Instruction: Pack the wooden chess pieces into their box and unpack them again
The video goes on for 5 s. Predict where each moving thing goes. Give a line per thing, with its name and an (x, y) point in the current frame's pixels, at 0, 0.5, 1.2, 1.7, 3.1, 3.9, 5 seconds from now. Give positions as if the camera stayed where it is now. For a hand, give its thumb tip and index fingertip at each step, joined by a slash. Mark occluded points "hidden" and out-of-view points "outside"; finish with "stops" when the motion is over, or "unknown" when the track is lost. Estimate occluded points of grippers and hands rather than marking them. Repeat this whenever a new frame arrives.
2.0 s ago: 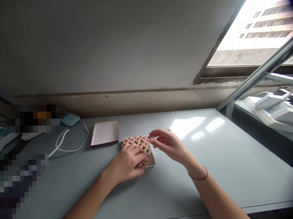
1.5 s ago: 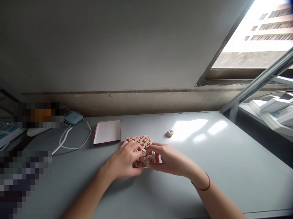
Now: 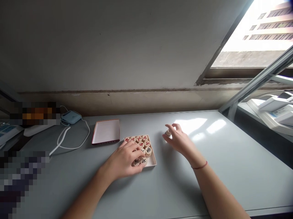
printed chess box lid: (106, 132) (106, 132) (106, 132) (106, 132) (106, 132) (106, 132) (137, 138)
chess box tray: (139, 151) (139, 151) (139, 151) (139, 151) (139, 147) (137, 140) (137, 140)
round wooden chess piece: (168, 133) (142, 150) hidden hidden hidden hidden hidden
left hand: (143, 163)/(144, 161) (146, 152)/(148, 137) (149, 164)/(150, 165) (151, 165)/(152, 165) (141, 160)/(142, 155) (117, 135)/(117, 141) (126, 139)/(125, 140)
right hand: (166, 134)/(164, 128) (145, 148)/(142, 144) (152, 138)/(152, 136) (152, 139)/(152, 138) (155, 159)/(151, 157) (149, 142)/(149, 140) (150, 137)/(147, 135)

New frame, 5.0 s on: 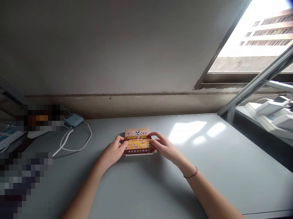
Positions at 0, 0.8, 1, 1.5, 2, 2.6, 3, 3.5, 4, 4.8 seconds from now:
left hand: (127, 141)/(126, 143) (127, 142)/(126, 141) (121, 133)/(121, 136) (118, 127)/(118, 131) (119, 128)/(118, 132) (119, 128)/(119, 132) (119, 128)/(119, 132) (119, 128)/(118, 133) (127, 129)/(128, 131) (148, 149)/(151, 135)
right hand: (151, 139)/(148, 138) (149, 141)/(147, 137) (154, 134)/(154, 133) (154, 126)/(155, 130) (154, 127)/(155, 132) (154, 128)/(155, 132) (154, 128)/(155, 132) (154, 128)/(156, 132) (153, 127)/(154, 131) (150, 122)/(145, 124)

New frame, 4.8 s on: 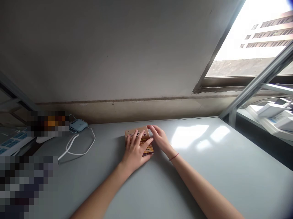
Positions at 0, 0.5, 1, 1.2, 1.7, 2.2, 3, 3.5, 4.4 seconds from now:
printed chess box lid: (139, 141) (129, 131) (116, 134) (115, 136) (114, 142) (112, 147) (108, 148) stops
left hand: (150, 153)/(152, 139) (136, 139)/(142, 134) (105, 127)/(110, 124) (105, 130)/(106, 131) (124, 142)/(127, 131) (121, 142)/(125, 135) (126, 136)/(127, 136) (131, 135)/(131, 136) (126, 136)/(126, 138)
right hand: (150, 126)/(146, 128) (151, 128)/(149, 131) (149, 130)/(147, 132) (149, 130)/(147, 133) (150, 131)/(146, 133) (149, 133)/(144, 134) (147, 134)/(143, 134) (142, 136)/(141, 129) (158, 130)/(157, 126)

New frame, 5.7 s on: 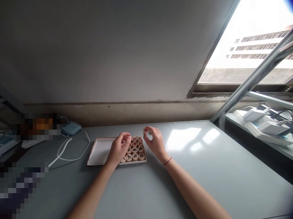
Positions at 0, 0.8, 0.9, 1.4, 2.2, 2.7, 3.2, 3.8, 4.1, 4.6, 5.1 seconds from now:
round wooden chess piece: hidden hidden hidden hidden (130, 134) (130, 137) (157, 128) stops
left hand: (130, 137)/(130, 137) (121, 136)/(123, 136) (119, 137)/(121, 138) (128, 139)/(127, 142) (130, 137)/(129, 135) (131, 139)/(131, 134) (133, 142)/(134, 133) (129, 140)/(132, 137) (128, 138)/(128, 143) (135, 137)/(133, 140) (135, 136)/(135, 134)
right hand: (146, 134)/(144, 130) (151, 131)/(150, 129) (151, 131)/(150, 129) (144, 135)/(143, 130) (151, 130)/(151, 128) (146, 133)/(146, 129) (154, 128)/(155, 127) (156, 131)/(155, 129) (149, 132)/(148, 130) (145, 137)/(141, 134) (157, 129)/(157, 126)

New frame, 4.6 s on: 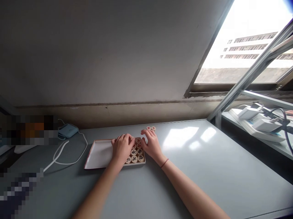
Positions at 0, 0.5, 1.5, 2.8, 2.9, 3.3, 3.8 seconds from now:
round wooden chess piece: hidden (132, 136) (162, 128) (158, 129) stops
left hand: (133, 139)/(132, 141) (133, 138)/(133, 136) (135, 142)/(137, 135) (133, 139)/(132, 145) (136, 139)/(135, 144) (138, 138)/(137, 139) (128, 138)/(125, 134)
right hand: (143, 138)/(140, 135) (155, 130)/(155, 126) (160, 128)/(159, 125) (142, 139)/(140, 145) (142, 139)/(140, 144) (142, 141)/(139, 137) (155, 130)/(154, 128)

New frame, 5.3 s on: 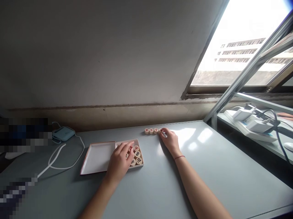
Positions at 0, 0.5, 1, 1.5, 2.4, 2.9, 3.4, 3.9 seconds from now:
round wooden chess piece: hidden hidden hidden (131, 147) (148, 139) (148, 139) hidden hidden
round wooden chess piece: hidden hidden hidden hidden (131, 149) (151, 138) (148, 136) (147, 135)
left hand: (131, 149)/(135, 143) (117, 145)/(120, 145) (121, 149)/(120, 151) (130, 144)/(131, 144) (131, 150)/(133, 144) (129, 148)/(132, 143) (126, 147)/(129, 144) (125, 149)/(125, 152)
right hand: (161, 133)/(160, 131) (151, 134)/(148, 134) (136, 144)/(138, 150) (131, 150)/(129, 144) (131, 149)/(132, 147) (149, 137)/(148, 138) (149, 137)/(148, 136) (135, 144)/(135, 143)

